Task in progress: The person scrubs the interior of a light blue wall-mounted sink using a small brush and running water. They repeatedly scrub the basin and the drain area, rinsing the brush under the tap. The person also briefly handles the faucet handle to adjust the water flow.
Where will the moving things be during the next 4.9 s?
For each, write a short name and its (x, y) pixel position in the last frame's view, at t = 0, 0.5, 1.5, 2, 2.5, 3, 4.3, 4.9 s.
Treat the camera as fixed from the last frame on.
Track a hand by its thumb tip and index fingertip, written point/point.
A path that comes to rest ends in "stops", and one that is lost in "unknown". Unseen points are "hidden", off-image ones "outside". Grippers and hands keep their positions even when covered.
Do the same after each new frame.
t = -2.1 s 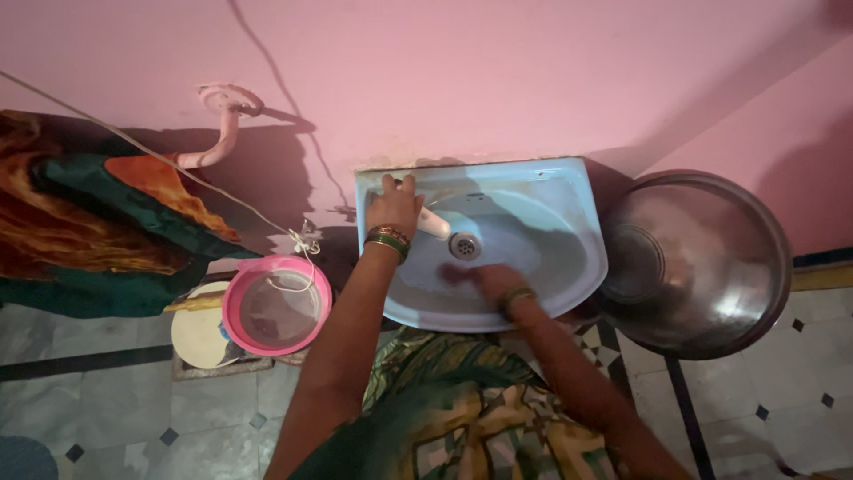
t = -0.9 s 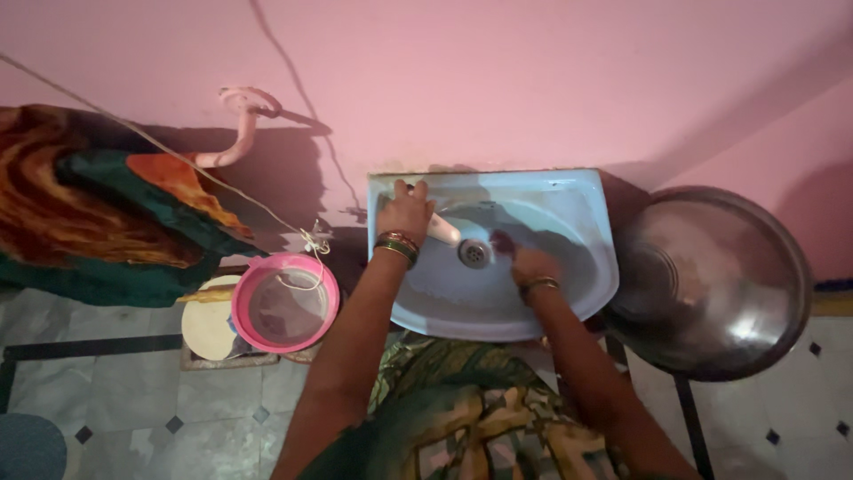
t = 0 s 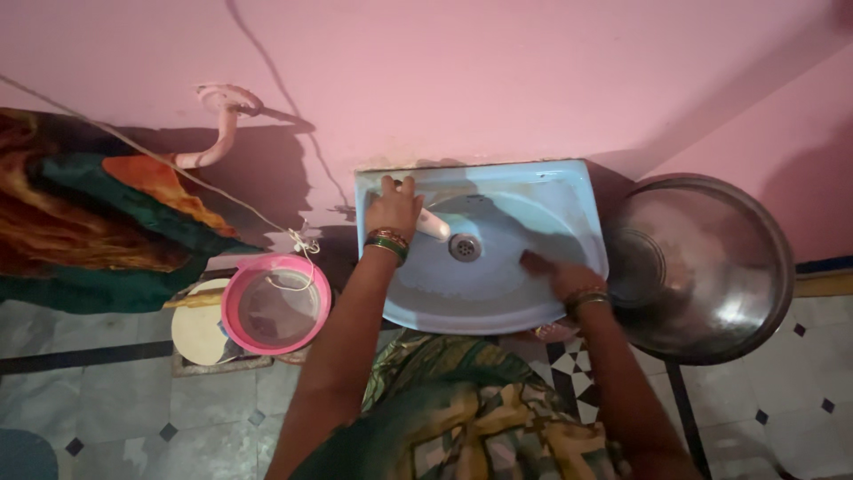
small red scrub brush with dark handle: (544, 267) (478, 270) (488, 243) (438, 289) (524, 256) (530, 239) (443, 273) (440, 265)
right hand: (545, 266)/(543, 265) (488, 273)/(475, 271) (493, 251)/(491, 247) (462, 294)/(449, 291) (516, 254)/(514, 253) (530, 244)/(521, 243) (457, 273)/(452, 273) (456, 267)/(453, 263)

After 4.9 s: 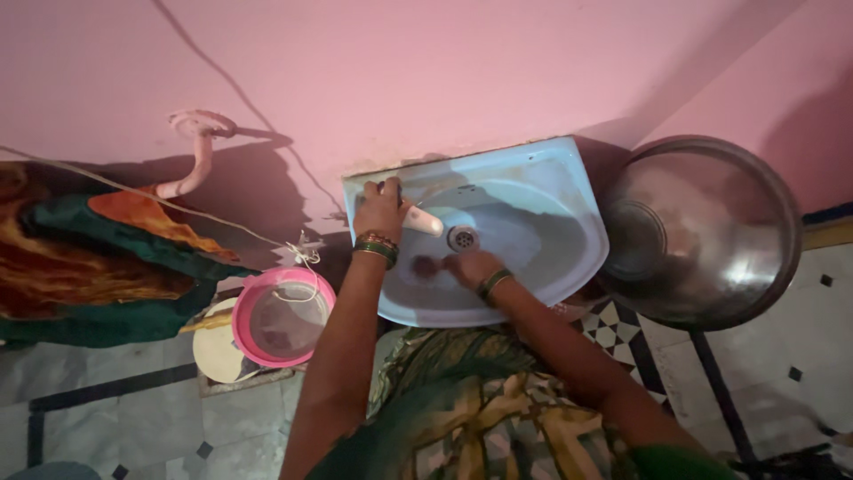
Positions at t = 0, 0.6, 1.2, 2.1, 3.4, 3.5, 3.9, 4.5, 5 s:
small red scrub brush with dark handle: (437, 265) (489, 186) (456, 199) (480, 175) (451, 198) (428, 203) (559, 206) (526, 198) (423, 300)
right hand: (453, 265)/(450, 261) (509, 206)/(499, 190) (481, 221)/(469, 198) (499, 193)/(486, 175) (470, 212)/(460, 200) (449, 218)/(438, 205) (562, 218)/(560, 211) (549, 218)/(532, 207) (449, 308)/(435, 294)

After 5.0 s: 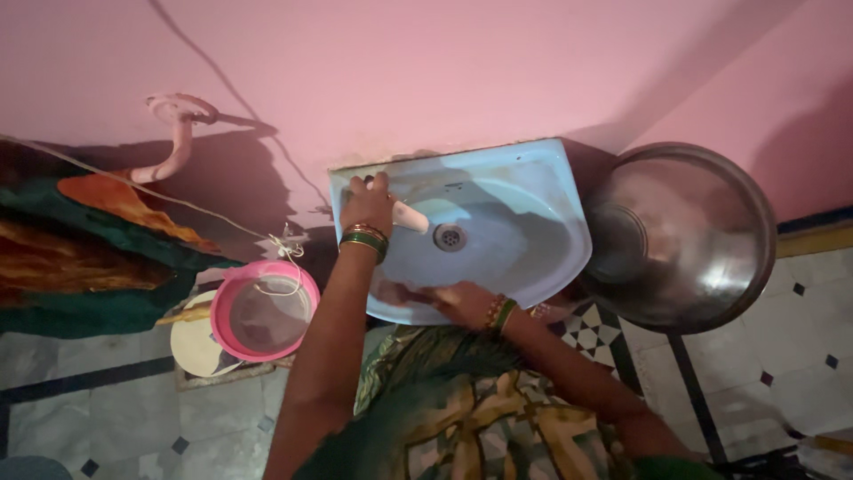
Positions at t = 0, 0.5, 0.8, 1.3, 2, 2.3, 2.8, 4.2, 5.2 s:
small red scrub brush with dark handle: (411, 296) (442, 273) (414, 273) (381, 276) (454, 228) (495, 237) (493, 229) (499, 238) (443, 203)
left hand: (391, 197)/(382, 180) (391, 198)/(382, 178) (391, 200)/(380, 180) (392, 199)/(381, 179) (396, 201)/(376, 184) (398, 206)/(380, 187) (399, 209)/(382, 187) (395, 201)/(375, 185) (390, 200)/(364, 173)
right hand: (437, 305)/(423, 291) (479, 266)/(463, 262) (461, 262)/(447, 264) (434, 267)/(428, 265) (492, 226)/(486, 226) (519, 235)/(519, 239) (508, 241)/(505, 239) (516, 240)/(516, 236) (423, 210)/(418, 209)

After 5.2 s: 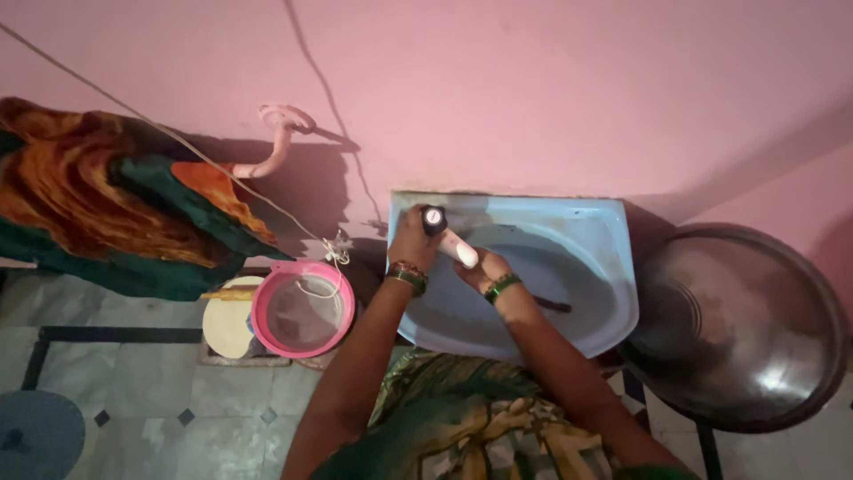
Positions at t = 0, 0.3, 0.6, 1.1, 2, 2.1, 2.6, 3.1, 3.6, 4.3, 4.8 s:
small red scrub brush with dark handle: (538, 300) (538, 300) (538, 300) (538, 300) (538, 300) (538, 300) (523, 300) (522, 297) (469, 310) (451, 274) (608, 258)
left hand: (443, 234)/(423, 204) (443, 226)/(424, 199) (444, 222)/(431, 195) (441, 226)/(433, 199) (442, 223)/(433, 209) (441, 225)/(435, 208) (446, 228)/(444, 214) (441, 228)/(429, 202) (590, 457)/(595, 447) outside outside
right hand: (469, 246)/(464, 243) (475, 240)/(470, 242) (457, 206)/(446, 201) (443, 251)/(442, 227) (478, 239)/(472, 239) (510, 216)/(504, 214) (544, 311)/(545, 307) (551, 292)/(555, 291) (517, 295)/(501, 288) (514, 256)/(509, 234) (613, 278)/(614, 281)

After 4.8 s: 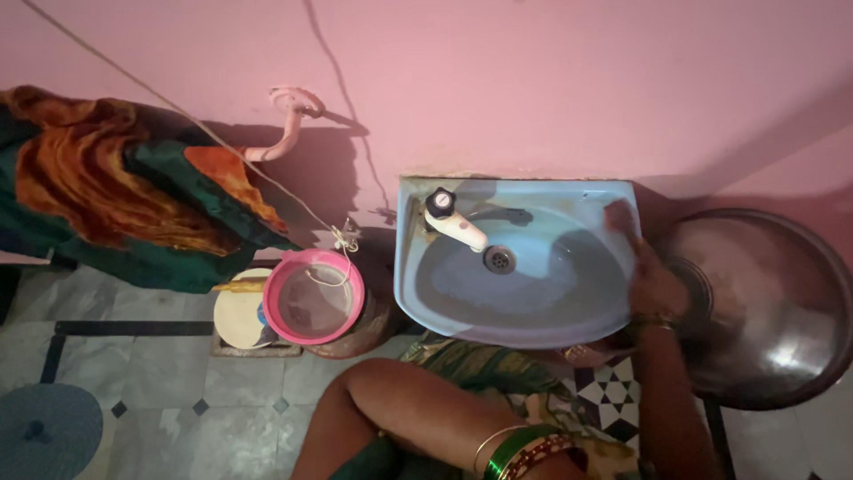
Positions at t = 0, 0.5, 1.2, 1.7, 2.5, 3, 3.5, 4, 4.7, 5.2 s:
small red scrub brush with dark handle: (628, 232) (486, 203) (558, 236) (633, 317) (469, 309) (458, 309) (453, 292) (554, 282) (470, 282) (580, 294)
left hand: outside/(636, 477) (521, 278)/(518, 265) (450, 209)/(450, 204) (448, 209)/(447, 208) (444, 207)/(443, 207) (446, 203)/(447, 203) (451, 203)/(450, 206) (454, 207)/(455, 199) (457, 213)/(447, 197) (450, 210)/(455, 198)
right hand: (629, 264)/(630, 269) (511, 250)/(500, 217) (562, 263)/(563, 246) (648, 332)/(631, 309) (502, 311)/(490, 299) (498, 318)/(486, 302) (464, 305)/(453, 282) (553, 288)/(540, 271) (494, 292)/(480, 281) (582, 294)/(569, 290)

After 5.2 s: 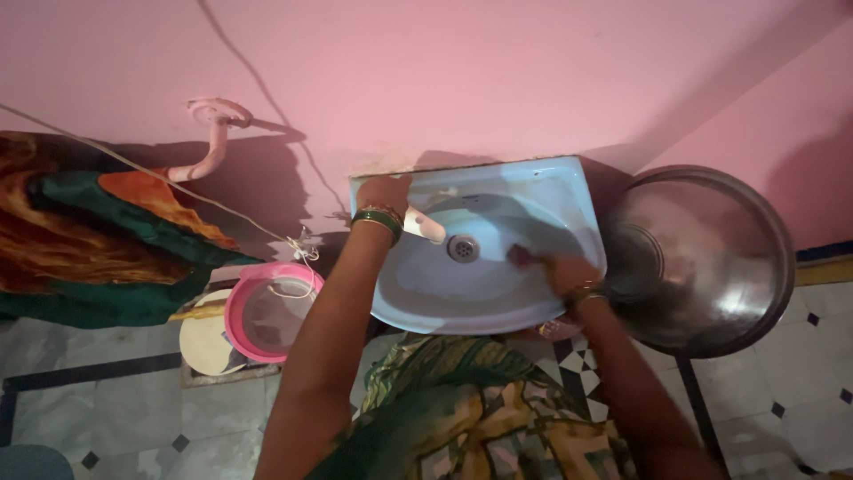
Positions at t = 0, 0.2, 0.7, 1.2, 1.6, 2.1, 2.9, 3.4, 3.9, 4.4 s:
small red scrub brush with dark handle: (533, 259) (436, 285) (493, 254) (508, 238) (465, 247) (440, 209) (443, 197) (601, 235) (560, 195) (454, 210)
right hand: (538, 261)/(526, 258) (465, 293)/(453, 282) (499, 264)/(487, 254) (521, 246)/(507, 239) (471, 251)/(464, 245) (478, 232)/(468, 211) (477, 220)/(473, 208) (622, 257)/(619, 240) (567, 221)/(566, 202) (482, 224)/(470, 209)

